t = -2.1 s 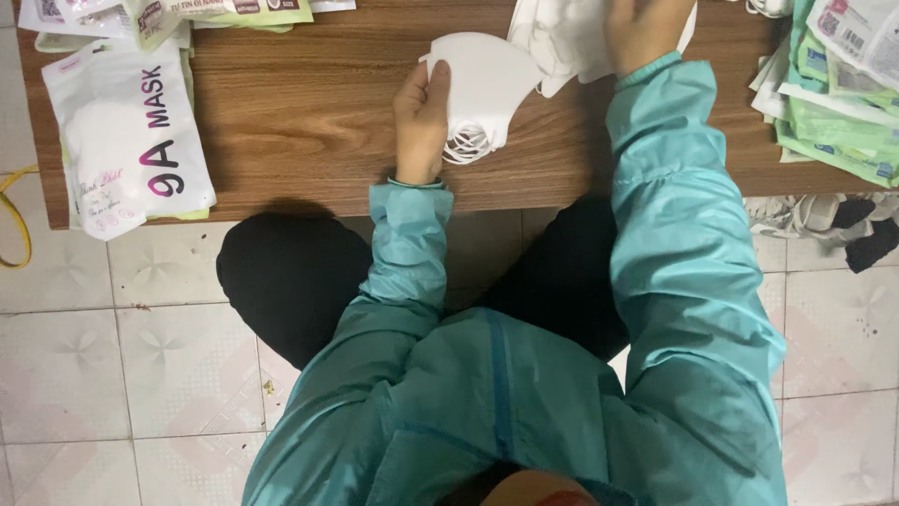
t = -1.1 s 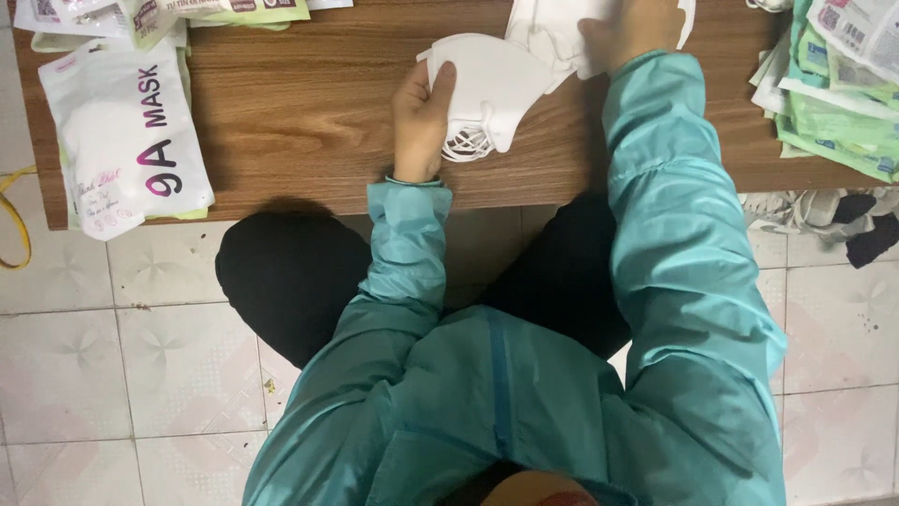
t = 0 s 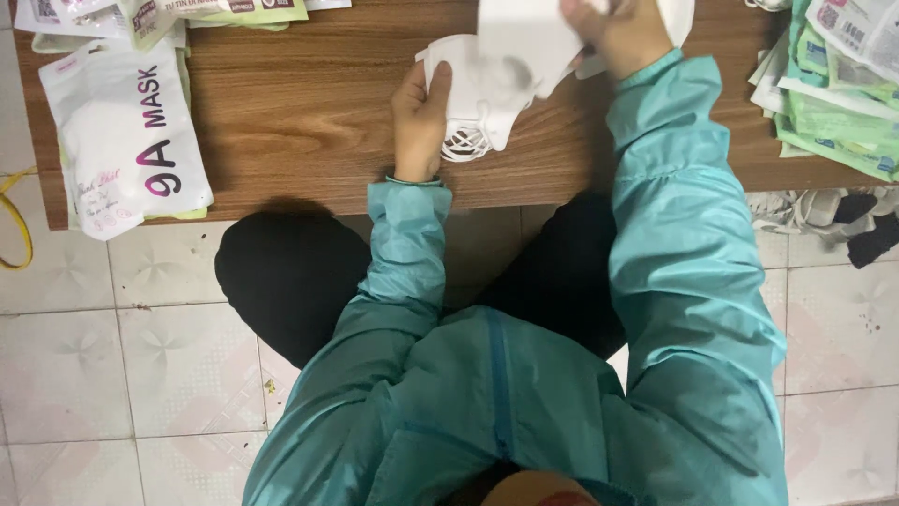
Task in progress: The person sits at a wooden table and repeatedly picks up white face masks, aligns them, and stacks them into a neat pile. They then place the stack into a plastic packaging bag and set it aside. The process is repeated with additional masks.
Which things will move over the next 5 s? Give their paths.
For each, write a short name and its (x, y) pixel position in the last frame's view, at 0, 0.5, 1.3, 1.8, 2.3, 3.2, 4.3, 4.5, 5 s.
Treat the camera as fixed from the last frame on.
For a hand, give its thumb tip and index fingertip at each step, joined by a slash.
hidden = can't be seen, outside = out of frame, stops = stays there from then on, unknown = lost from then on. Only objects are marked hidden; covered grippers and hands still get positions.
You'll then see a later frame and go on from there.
stack of white masks: (475, 101) (478, 88) (488, 89) (487, 87) (487, 88) (489, 79) (485, 77) (478, 85) (478, 76)
white face mask: (527, 39) (481, 78) hidden hidden hidden hidden hidden hidden hidden
white face mask: hidden hidden hidden hidden hidden (573, 20) (565, 3) (534, 22) (478, 62)
left hand: (444, 66)/(455, 60) (441, 62)/(456, 51) (449, 78)/(470, 63) (452, 76)/(470, 61) (454, 71)/(463, 57) (454, 56)/(459, 39) (441, 51)/(460, 66) (440, 51)/(456, 63) (438, 49)/(456, 58)
right hand: (552, 16)/outside (500, 56)/(503, 50) (573, 31)/(584, 6) unknown

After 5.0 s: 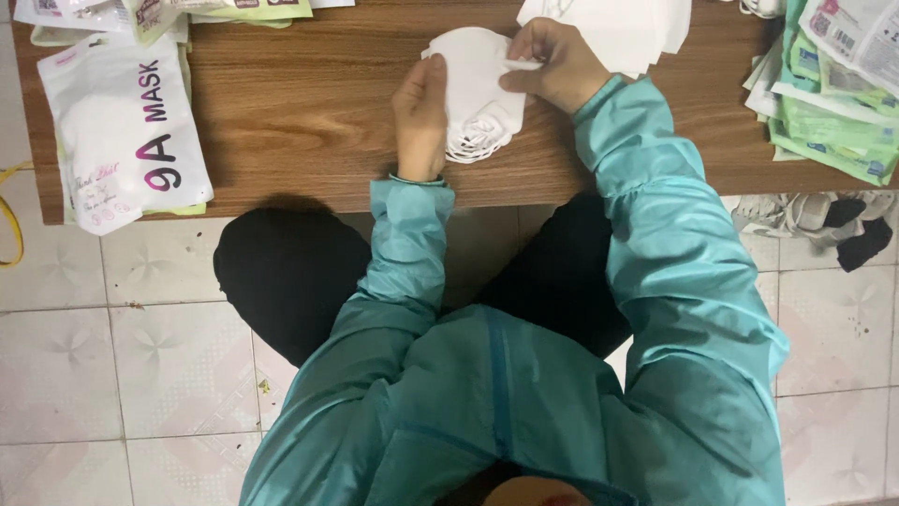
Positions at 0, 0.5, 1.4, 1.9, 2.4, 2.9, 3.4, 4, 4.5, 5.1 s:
stack of white masks: (478, 87) (488, 85) (487, 82) (475, 97) (397, 65) (394, 79) (442, 100) (441, 82) (475, 62) (484, 61)
bundle of white masks: hidden hidden hidden hidden (474, 85) (536, 11) outside hidden hidden hidden
white face mask: hidden (590, 23) (566, 20) (480, 89) hidden hidden hidden hidden hidden hidden
white face mask: hidden hidden hidden hidden hidden hidden hidden (541, 7) (481, 54) hidden
left hand: (438, 60)/(456, 69) (442, 61)/(463, 62) (452, 64)/(461, 78) (453, 72)/(471, 78) (397, 74)/(409, 53) (362, 74)/(378, 55) (389, 89)/(398, 75) (396, 76)/(390, 58) (442, 29)/(447, 33) (443, 45)/(433, 20)
right hand: (499, 83)/(515, 58) (603, 34)/outside outside (484, 61)/(492, 51) (469, 99)/(495, 41) (542, 11)/outside outside outside (496, 17)/(496, 7) (590, 11)/outside

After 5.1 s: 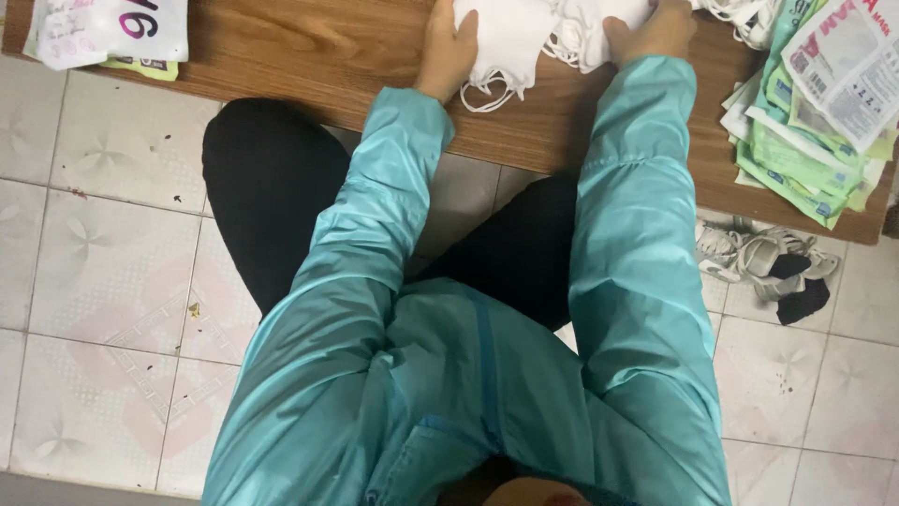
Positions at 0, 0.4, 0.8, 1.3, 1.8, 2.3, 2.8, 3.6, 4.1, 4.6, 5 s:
stack of white masks: (506, 38) (502, 41) (495, 31) (496, 5) outside outside outside outside (503, 4) (502, 9) (489, 20)
white face mask: hidden (599, 18) outside (509, 3) outside outside hidden hidden hidden hidden hidden
white face mask: hidden hidden hidden hidden hidden hidden hidden outside (509, 1) hidden hidden
left hand: (471, 11)/outside (472, 19)/(487, 1) (474, 9)/(484, 1) outside outside outside outside outside outside outside outside
right hand: (609, 20)/outside (618, 25)/outside outside outside outside outside outside outside outside (615, 4)/outside outside

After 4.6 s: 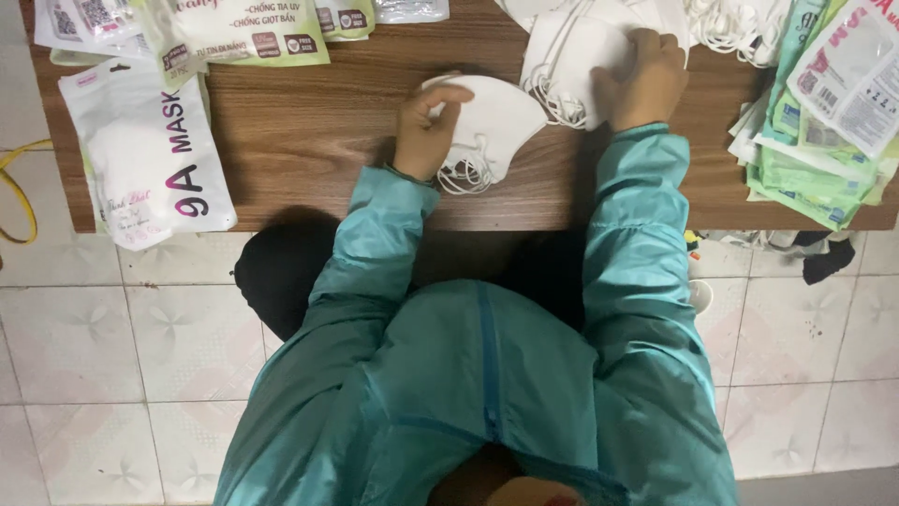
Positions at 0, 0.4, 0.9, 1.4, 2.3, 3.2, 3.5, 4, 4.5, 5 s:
white face mask: (590, 59) (570, 83) (498, 129) hidden hidden hidden hidden hidden hidden hidden
white face mask: hidden hidden hidden hidden hidden (593, 51) (587, 53) (555, 79) (506, 108) (533, 73)
left hand: (453, 100)/(469, 101) (447, 101)/(466, 95) (473, 96)/(482, 103) (468, 99)/(472, 98) (468, 95)/(474, 111) (470, 97)/(475, 110) (465, 98)/(471, 97) (454, 83)/(469, 89) (456, 80)/(482, 89) (448, 81)/(465, 80)
right hand: (601, 72)/(627, 34) (604, 60)/(620, 57) (515, 103)/(527, 98) (601, 72)/(635, 32) (503, 108)/(513, 102) (599, 71)/(644, 25) (632, 45)/(645, 27) (588, 54)/(606, 46) (530, 83)/(543, 80) (582, 48)/(594, 50)

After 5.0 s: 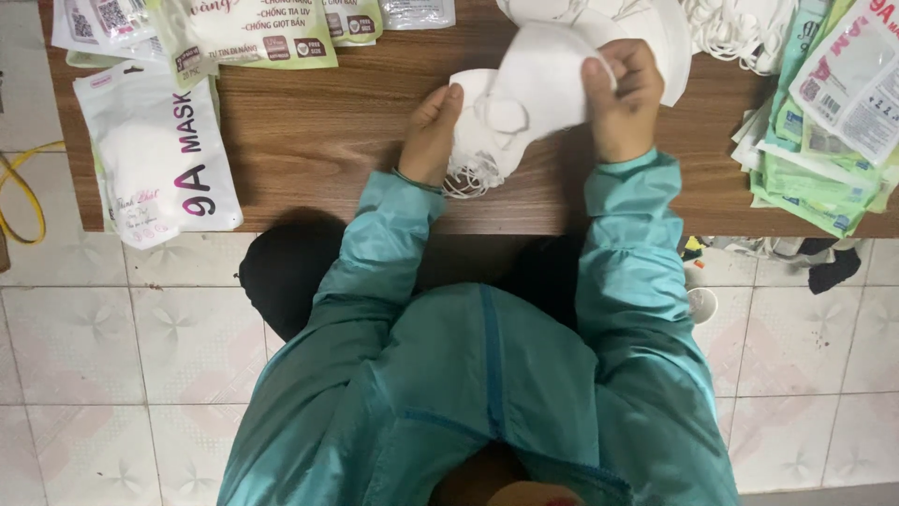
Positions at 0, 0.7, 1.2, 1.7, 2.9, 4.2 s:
stack of white masks: (480, 136) (503, 128) (501, 125) (488, 137) (502, 126) (500, 122)
white face mask: (541, 82) (507, 123) hidden hidden hidden hidden
white face mask: hidden hidden (590, 62) (539, 99) hidden hidden
white face mask: hidden hidden hidden hidden (601, 49) (506, 113)
left hand: (457, 88)/(474, 88) (476, 101)/(486, 92) (471, 97)/(482, 88) stops
right hand: (588, 57)/(601, 59) (551, 77)/(555, 81) (620, 69)/(639, 47) (569, 79)/(582, 70) (649, 37)/(657, 40) (552, 96)/(548, 64)

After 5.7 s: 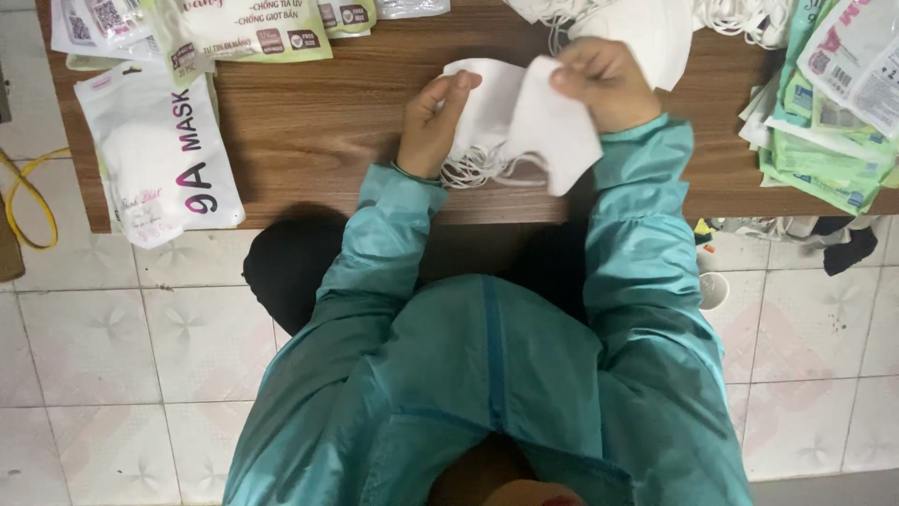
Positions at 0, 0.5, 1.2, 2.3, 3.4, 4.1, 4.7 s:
stack of white masks: (482, 112) (486, 109) (449, 84) (457, 108) (468, 114) (482, 122) (466, 109)
white face mask: (553, 126) (491, 102) hidden hidden hidden hidden hidden
bundle of white masks: hidden hidden (481, 142) (625, 34) stops
left hand: (464, 79)/(480, 80) (461, 82)/(465, 70) (404, 57)/(422, 44) (433, 72)/(446, 69) (422, 77)/(437, 110) (429, 106)/(460, 113) (389, 125)/(392, 90)
right hand: (552, 74)/(553, 73) (544, 42)/(542, 43) (482, 125)/(498, 84) (556, 51)/(566, 45) (472, 131)/(480, 101) (474, 135)/(482, 103) (462, 131)/(461, 99)

